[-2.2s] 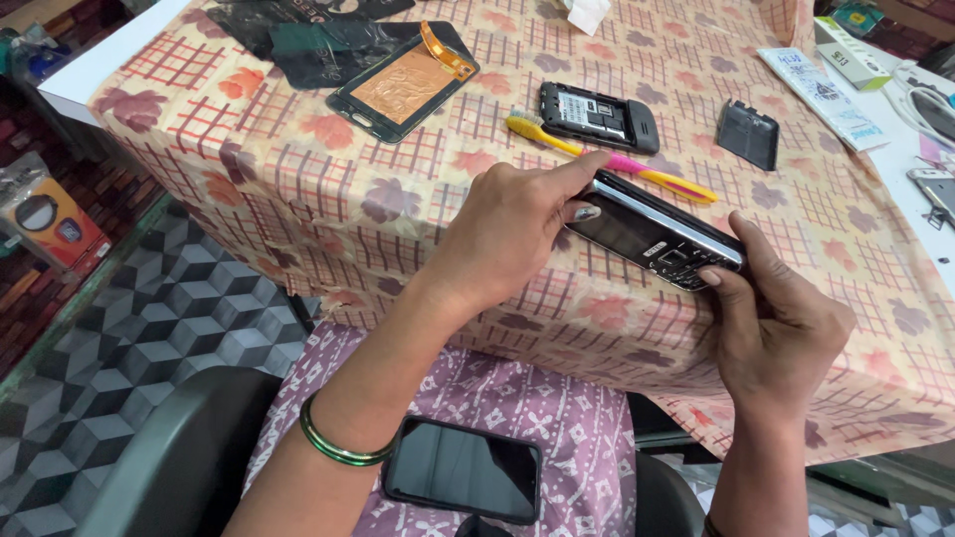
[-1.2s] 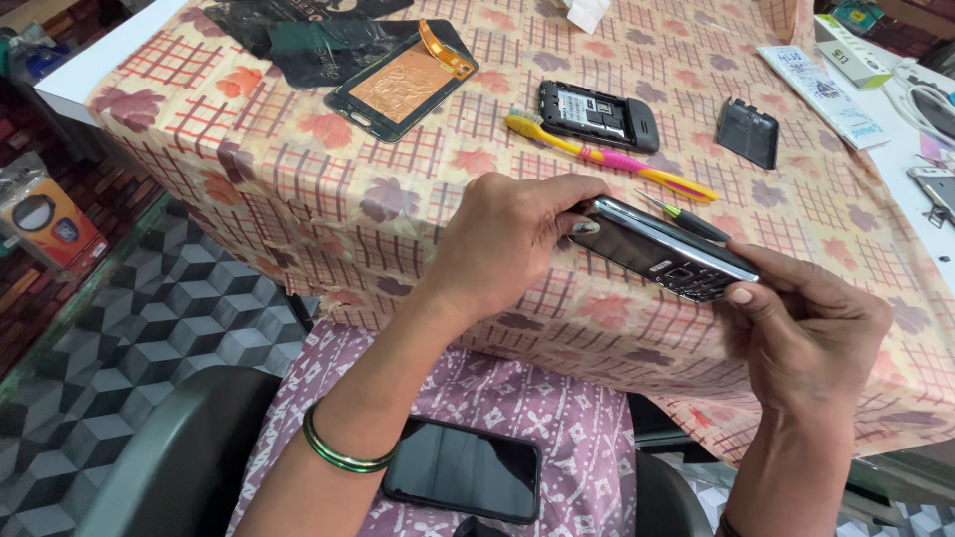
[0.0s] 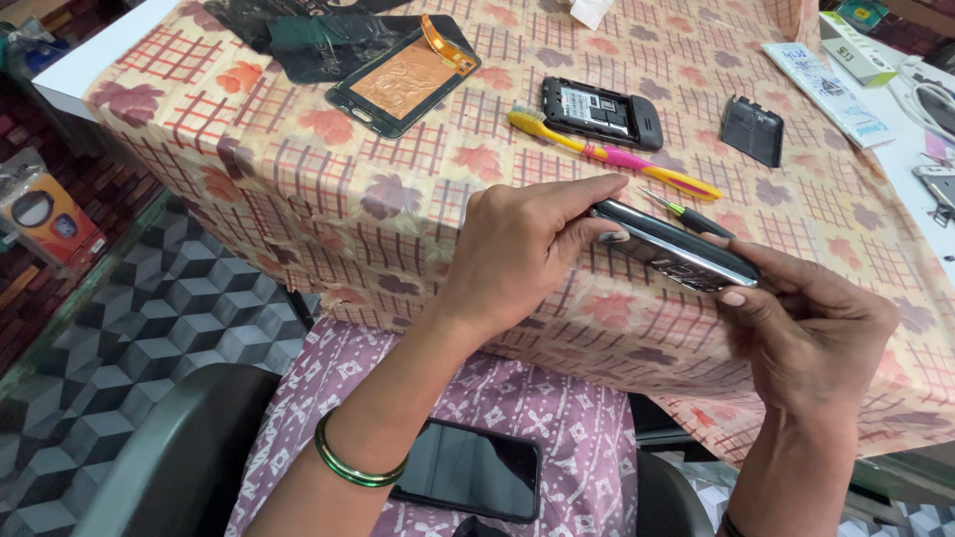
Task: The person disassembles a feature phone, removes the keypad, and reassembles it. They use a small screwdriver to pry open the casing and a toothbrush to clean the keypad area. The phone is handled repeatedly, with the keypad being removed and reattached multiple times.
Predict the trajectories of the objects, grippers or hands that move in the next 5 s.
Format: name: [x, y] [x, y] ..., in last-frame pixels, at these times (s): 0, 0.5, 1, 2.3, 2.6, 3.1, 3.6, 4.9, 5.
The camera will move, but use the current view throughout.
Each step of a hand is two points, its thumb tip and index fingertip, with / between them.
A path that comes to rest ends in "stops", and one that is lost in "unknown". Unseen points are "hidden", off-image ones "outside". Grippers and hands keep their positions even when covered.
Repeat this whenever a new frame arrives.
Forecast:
black keypad feature phone: [671, 248] [675, 244] [679, 245] [665, 240] [645, 223] [628, 224] [628, 223] [634, 228] [633, 230]
silver phone front frame: [673, 243] [677, 240] [682, 240] [668, 236] [645, 221] [627, 222] [628, 220] [635, 196] [635, 193]
left hand: [619, 226]/[622, 180] [584, 211]/[634, 163] [610, 214]/[637, 164] [599, 200]/[627, 168] [586, 184]/[598, 139] [579, 170]/[577, 150] [589, 169]/[568, 162] [604, 203]/[625, 134] [603, 213]/[623, 137]
right hand: [729, 280]/[743, 246] [748, 267]/[748, 231] [741, 270]/[751, 234] [731, 284]/[745, 215] [714, 270]/[749, 213] [704, 274]/[713, 245] [690, 285]/[705, 241] [711, 274]/[727, 247] [711, 272]/[726, 249]

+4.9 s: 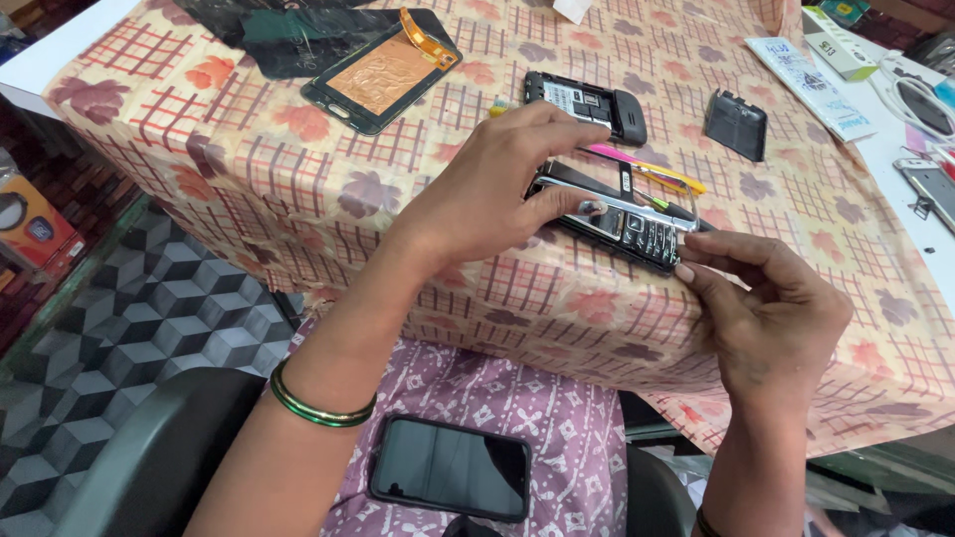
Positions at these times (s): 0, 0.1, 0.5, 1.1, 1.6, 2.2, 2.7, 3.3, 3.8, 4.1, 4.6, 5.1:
silver phone front frame: [615, 191] [615, 188] [614, 192] [608, 207] [606, 206] [605, 208] [605, 210] [612, 188] [610, 206] [605, 211] [609, 221] [614, 206]
left hand: [584, 199]/[603, 129] [583, 208]/[601, 132] [577, 200]/[597, 136] [570, 227]/[587, 160] [573, 219]/[580, 164] [574, 219]/[583, 163] [581, 221]/[584, 165] [586, 193]/[590, 144] [564, 222]/[587, 162] [565, 225]/[587, 165] [570, 231]/[606, 166] [573, 219]/[612, 151]
right hand: [692, 269]/[708, 241] [693, 267]/[707, 243] [689, 274]/[704, 247] [684, 276]/[697, 255] [688, 269]/[700, 253] [683, 272]/[682, 255] [693, 275]/[682, 258] [694, 264]/[697, 245] [688, 265]/[695, 250] [696, 265]/[699, 249] [691, 266]/[700, 250] [675, 294]/[698, 228]

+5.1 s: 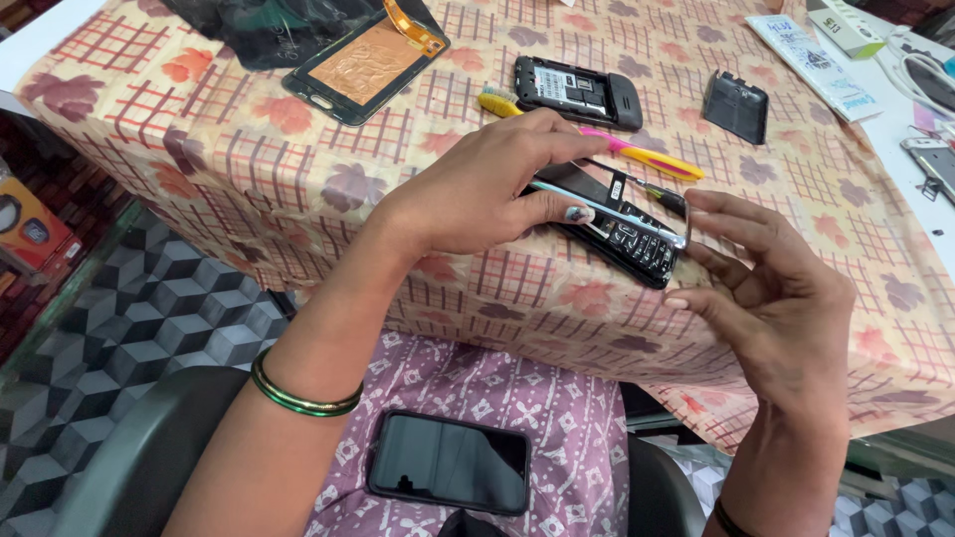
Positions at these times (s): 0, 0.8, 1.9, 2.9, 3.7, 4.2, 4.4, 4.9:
silver phone front frame: [610, 194] [603, 213] stops
left hand: [568, 208]/[608, 136] [565, 229]/[603, 150] [560, 231]/[617, 194] [564, 228]/[616, 191] [570, 223]/[622, 183] [571, 233]/[620, 198] [569, 235]/[619, 201] [574, 235]/[615, 205]
right hand: [674, 285]/[698, 215] [677, 282]/[710, 211] [667, 269]/[684, 225] [661, 256]/[672, 228] [661, 268]/[677, 230] [654, 273]/[673, 237] [653, 274]/[672, 238] [649, 278]/[666, 240]

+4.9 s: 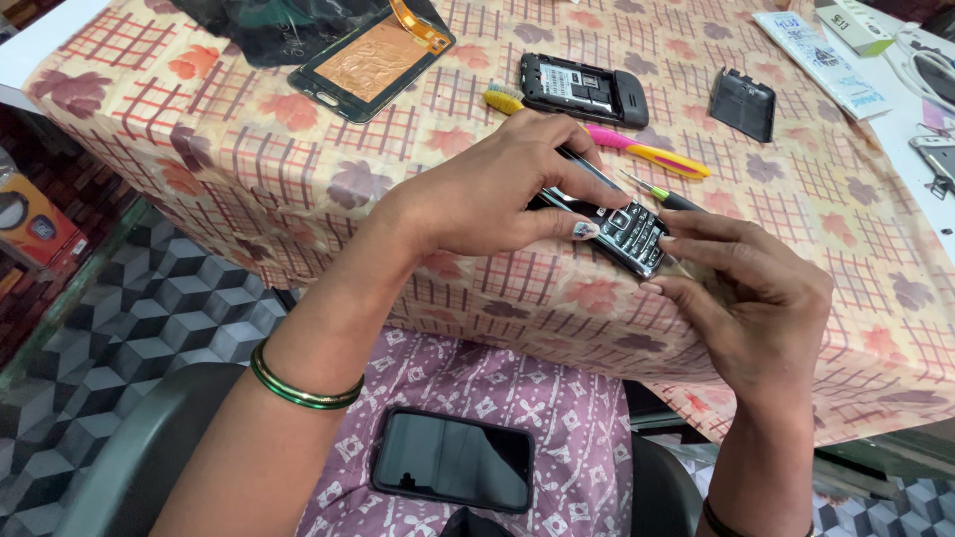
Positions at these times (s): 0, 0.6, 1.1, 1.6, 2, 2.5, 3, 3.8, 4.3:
left hand: [579, 234]/[620, 203] [578, 234]/[622, 201] [575, 221]/[623, 187] [579, 236]/[625, 203] [582, 233]/[626, 201] [579, 242]/[626, 188] [589, 247]/[625, 192] [585, 223]/[597, 174] [575, 216]/[597, 168]
right hand: [654, 277]/[671, 239] [655, 279]/[676, 238] [655, 265]/[671, 214] [659, 269]/[665, 216] [667, 268]/[660, 216] [653, 277]/[669, 214] [650, 278]/[666, 210] [650, 277]/[676, 213] [656, 271]/[690, 205]

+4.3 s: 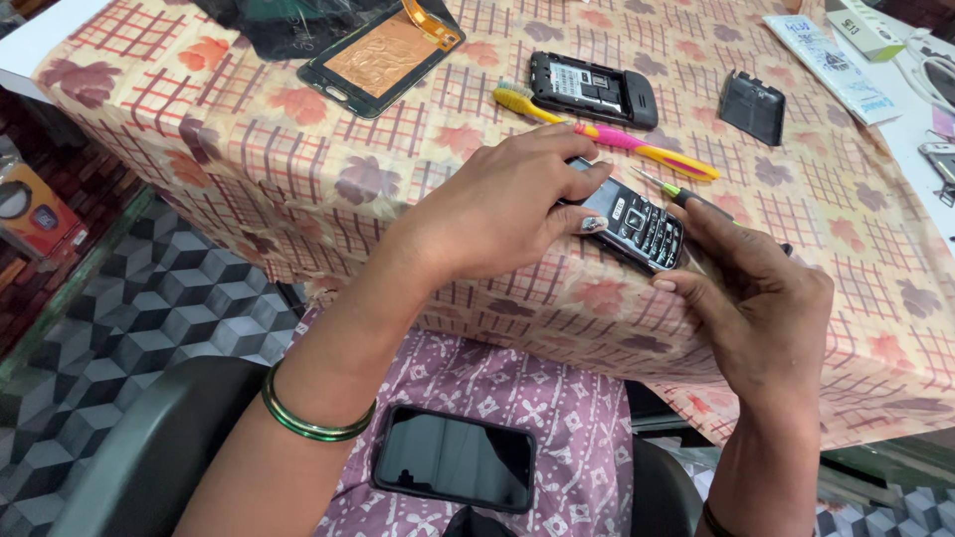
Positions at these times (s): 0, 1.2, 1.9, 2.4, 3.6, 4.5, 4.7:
black keypad feature phone: [619, 216] [602, 204] [597, 203] [596, 204] [614, 204] stops
silver phone front frame: [618, 212] [602, 201] [597, 200] [599, 195] [605, 172] [614, 91] [618, 94]
left hand: [582, 216]/[604, 169] [573, 203]/[606, 159] [571, 229]/[589, 159] [587, 209]/[590, 152] [614, 186]/[582, 135] [568, 110]/[558, 88] [571, 121]/[559, 90]
right hand: [661, 272]/[696, 208] [659, 282]/[674, 230] [654, 265]/[665, 231] [653, 258]/[673, 217] [672, 235]/[682, 218] [701, 220]/[711, 216] [708, 220]/[718, 221]

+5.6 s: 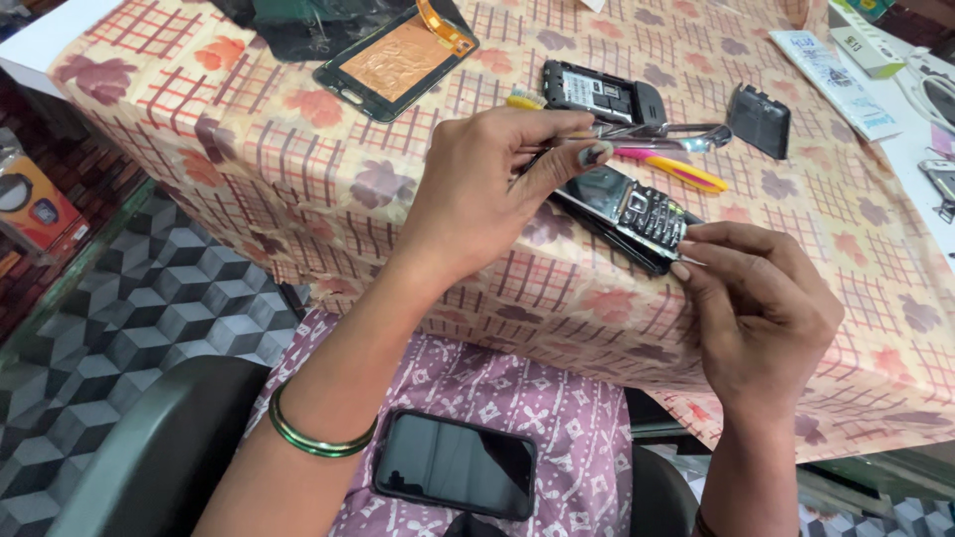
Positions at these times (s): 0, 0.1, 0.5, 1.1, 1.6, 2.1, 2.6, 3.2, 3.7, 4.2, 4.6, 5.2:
silver phone front frame: [642, 139] [644, 139] [650, 130] [654, 151] [652, 160] [639, 165] [620, 182] [608, 188] stops
left hand: [595, 148]/[587, 117] [591, 150]/[582, 117] [581, 143]/[576, 120] [603, 132]/[574, 132] [607, 151]/[611, 129] [597, 164]/[610, 137] [593, 189]/[604, 156] [546, 205]/[574, 163] [557, 206]/[584, 159] [556, 216]/[572, 167] stops
right hand: [693, 256]/[694, 244] [697, 266]/[700, 245] [693, 251]/[696, 249] [692, 256]/[691, 252] [683, 260]/[684, 263] [683, 272]/[685, 271] [674, 275]/[680, 263] [691, 275]/[683, 269] [676, 279]/[690, 270] [692, 276]/[710, 260] [691, 272]/[695, 265] [699, 266]/[701, 257]

